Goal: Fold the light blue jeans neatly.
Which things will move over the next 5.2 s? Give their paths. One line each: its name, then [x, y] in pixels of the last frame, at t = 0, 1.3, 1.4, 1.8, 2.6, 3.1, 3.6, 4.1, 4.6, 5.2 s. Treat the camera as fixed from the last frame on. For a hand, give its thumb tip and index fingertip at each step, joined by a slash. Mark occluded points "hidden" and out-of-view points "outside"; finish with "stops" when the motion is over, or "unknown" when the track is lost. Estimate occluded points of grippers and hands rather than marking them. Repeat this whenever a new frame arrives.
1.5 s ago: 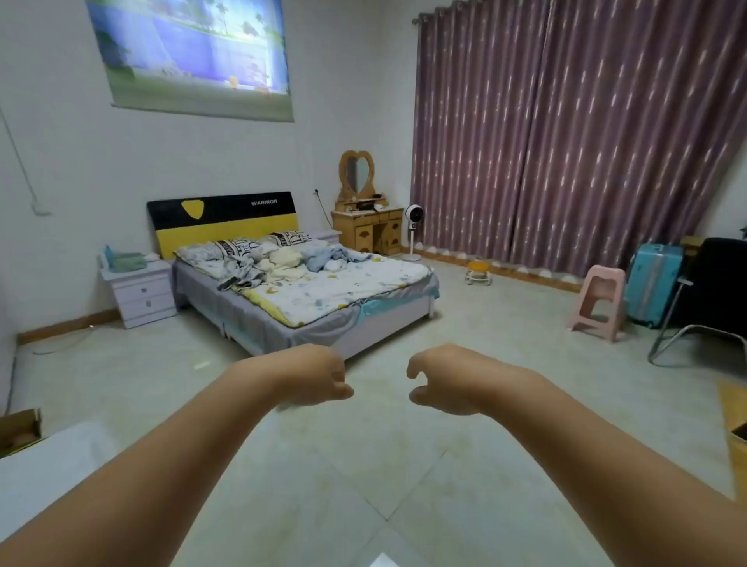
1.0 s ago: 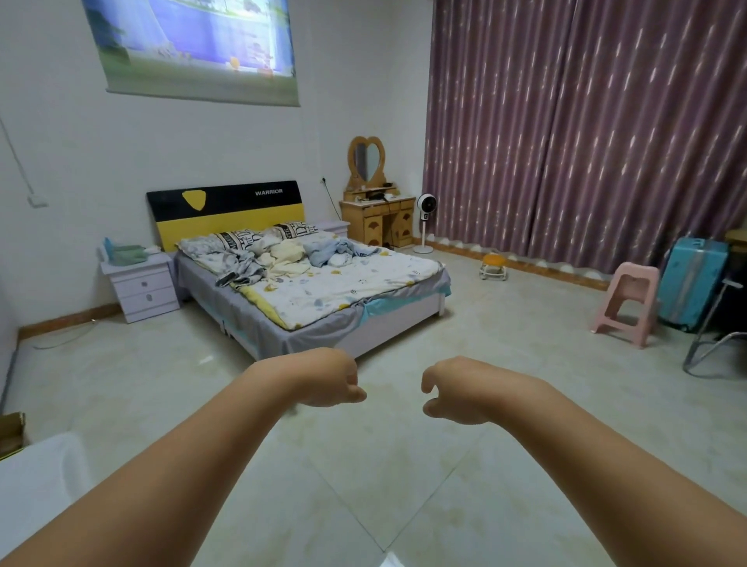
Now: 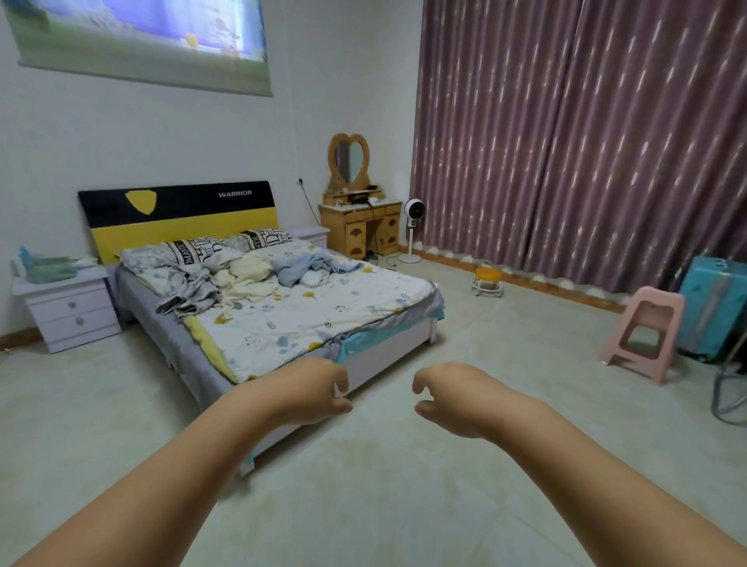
left hand: [352, 401]/[349, 385] [403, 275]/[397, 274] [410, 269]/[404, 268] [414, 253]/[407, 255] [391, 236]/[385, 239] [379, 232]/[374, 234] [348, 228]/[342, 230] [329, 232]/[325, 235] [311, 249]/[308, 254] [293, 257]/[291, 258]
right hand: [414, 395]/[414, 382] [427, 270]/[426, 271] [433, 265]/[430, 266] [431, 254]/[427, 255] [404, 232]/[401, 234] [391, 227]/[389, 230] [360, 223]/[358, 225] [343, 228]/[341, 231] [329, 246]/[326, 249] [311, 256]/[308, 253]

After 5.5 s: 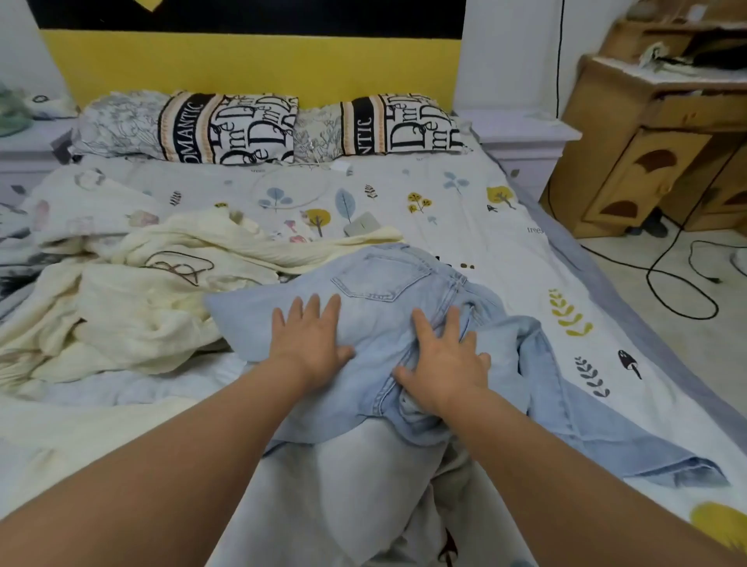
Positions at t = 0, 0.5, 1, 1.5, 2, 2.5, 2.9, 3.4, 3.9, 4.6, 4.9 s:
light blue jeans: [397, 345] [418, 373] [411, 458] [463, 499] [444, 499] outside outside outside outside outside hidden
left hand: [350, 343]/[333, 295] [310, 372]/[311, 376] outside outside unknown
right hand: [396, 363]/[415, 305] [437, 445]/[423, 431] [456, 488]/outside outside unknown

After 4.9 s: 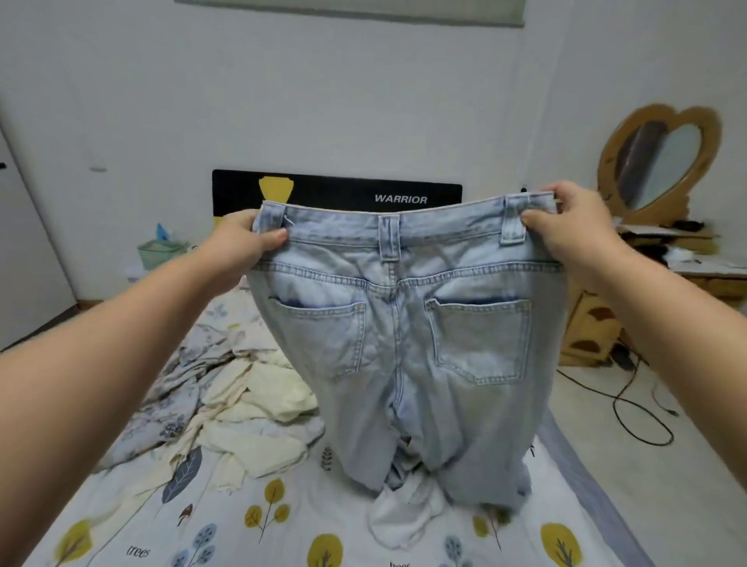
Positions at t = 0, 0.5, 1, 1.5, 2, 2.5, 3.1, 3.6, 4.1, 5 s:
light blue jeans: [409, 357] [413, 265] [346, 385] [403, 527] [520, 566] outside outside outside outside outside
left hand: [287, 235]/[294, 230] outside [269, 87]/[259, 69] [359, 393]/[362, 386] [522, 415]/[520, 410] [532, 510]/[527, 490] [531, 484]/[524, 490] [465, 525]/[450, 515] [443, 538]/[437, 514] outside
right hand: [520, 210]/[522, 200] outside [555, 163]/[564, 153] [552, 493]/[563, 489] outside outside outside outside outside [360, 555]/[352, 533]

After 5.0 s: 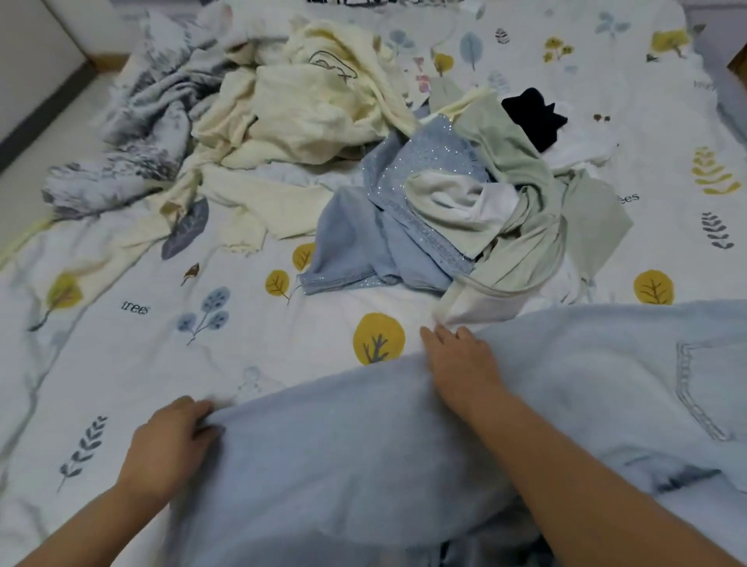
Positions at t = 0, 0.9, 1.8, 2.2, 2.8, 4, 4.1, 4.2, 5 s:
light blue jeans: [514, 444] [416, 414] [428, 408] [473, 443] [533, 486] [455, 532] [447, 540] [437, 548] [362, 490]
left hand: [215, 427]/[218, 422] [217, 469]/[222, 457] [261, 428]/[253, 380] [294, 457]/[303, 444] outside outside outside outside [31, 540]/[22, 531]
right hand: [433, 348]/[421, 319] [401, 323]/[396, 298] [334, 390]/[349, 347] [406, 453]/[399, 426] outside outside outside outside/[485, 566] [423, 446]/[439, 450]

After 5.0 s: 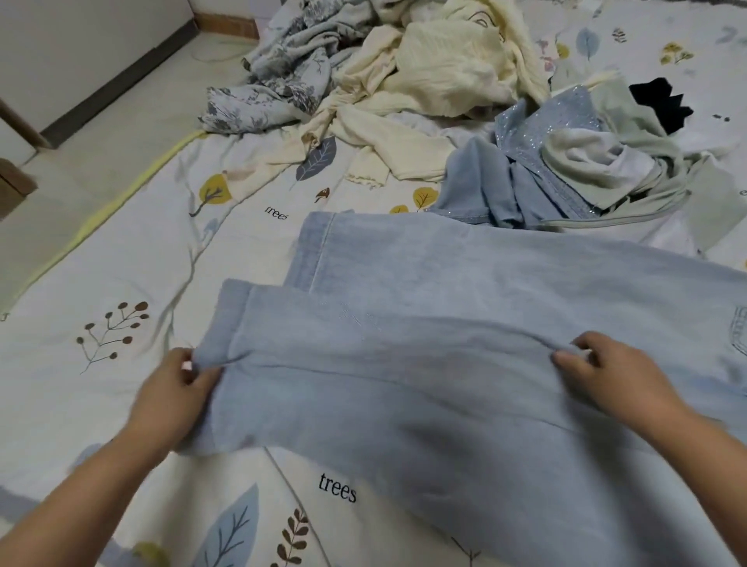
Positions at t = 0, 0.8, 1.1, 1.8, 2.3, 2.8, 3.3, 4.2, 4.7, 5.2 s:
light blue jeans: [502, 368] [498, 358] [520, 372] [511, 420] [494, 387] [550, 394] [537, 382] [606, 441] [604, 461] [583, 423]
left hand: [214, 361]/[202, 356] [261, 363]/[248, 384] [223, 399]/[233, 395] [190, 397]/[174, 371] [437, 342]/[426, 336] [543, 406]/[541, 371] [606, 549]/[574, 515] outside outside [550, 285]/[561, 264]
right hand: [553, 348]/[565, 355] [478, 438]/[487, 387] [526, 548]/[500, 472] outside/[389, 548] [573, 381]/[570, 376] [709, 470]/[719, 422] outside outside outside outside

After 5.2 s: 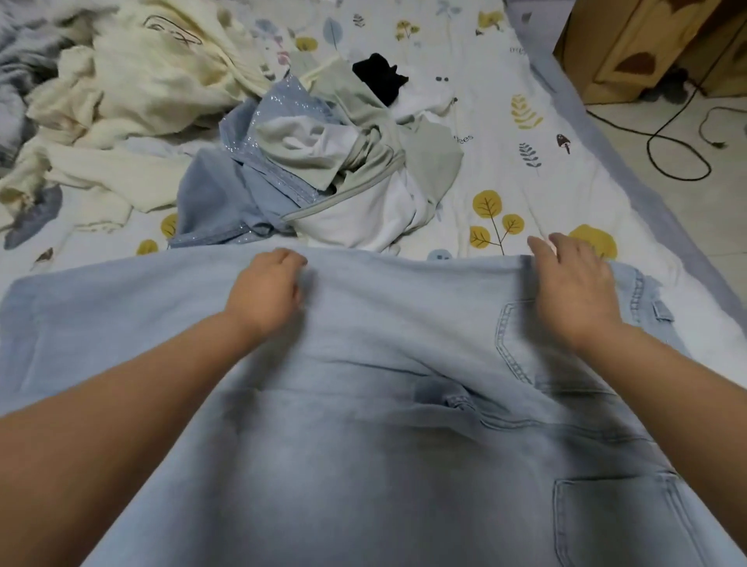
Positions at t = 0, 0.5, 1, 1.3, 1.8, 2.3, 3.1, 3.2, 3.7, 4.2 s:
light blue jeans: [350, 409] [392, 400] [390, 444] [408, 536] [403, 561] outside [483, 563] [485, 558] [505, 522] [415, 403]
left hand: [287, 282]/[299, 256] [305, 271]/[298, 261] [225, 275]/[201, 268] [198, 468]/[189, 462] [329, 563]/[325, 538] outside [525, 468]/[489, 431] [524, 448]/[486, 433] [514, 419]/[488, 415] [490, 364]/[478, 316]
right hand: [552, 280]/[539, 235] [588, 284]/[568, 273] [724, 292]/[711, 276] outside outside/[746, 543] outside outside outside outside [672, 328]/[722, 328]

